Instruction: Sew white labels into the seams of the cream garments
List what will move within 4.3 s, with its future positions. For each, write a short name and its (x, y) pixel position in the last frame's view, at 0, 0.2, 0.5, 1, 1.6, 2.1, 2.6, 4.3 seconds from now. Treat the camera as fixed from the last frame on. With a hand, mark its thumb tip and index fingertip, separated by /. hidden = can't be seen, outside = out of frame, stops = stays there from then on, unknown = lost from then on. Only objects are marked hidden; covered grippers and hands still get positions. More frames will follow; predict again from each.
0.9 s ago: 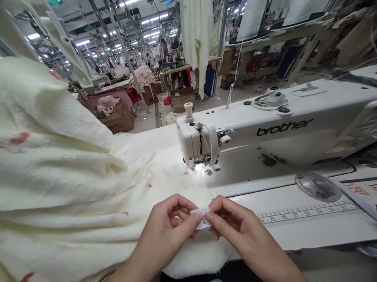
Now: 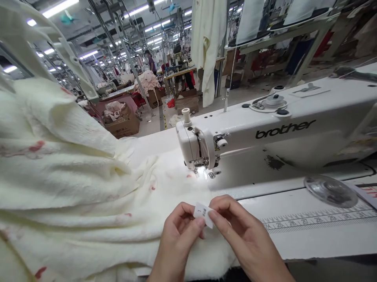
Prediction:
small white label: (203, 215) (203, 225) (204, 228) (193, 176) (202, 193) (205, 194) (206, 194) (199, 176)
cream fleece garment with pink print: (91, 196) (91, 196) (91, 196) (107, 190) (122, 187) (124, 185) (125, 186) (114, 185)
left hand: (204, 215)/(200, 218) (206, 220)/(199, 222) (207, 222)/(199, 227) (188, 178)/(189, 180) (201, 186)/(198, 192) (201, 189)/(200, 194) (201, 190)/(200, 194) (191, 198)/(198, 185)
right hand: (210, 210)/(213, 222) (209, 216)/(212, 230) (209, 222)/(216, 238) (217, 217)/(207, 205) (216, 210)/(217, 216) (215, 213)/(210, 196) (216, 213)/(210, 196) unknown

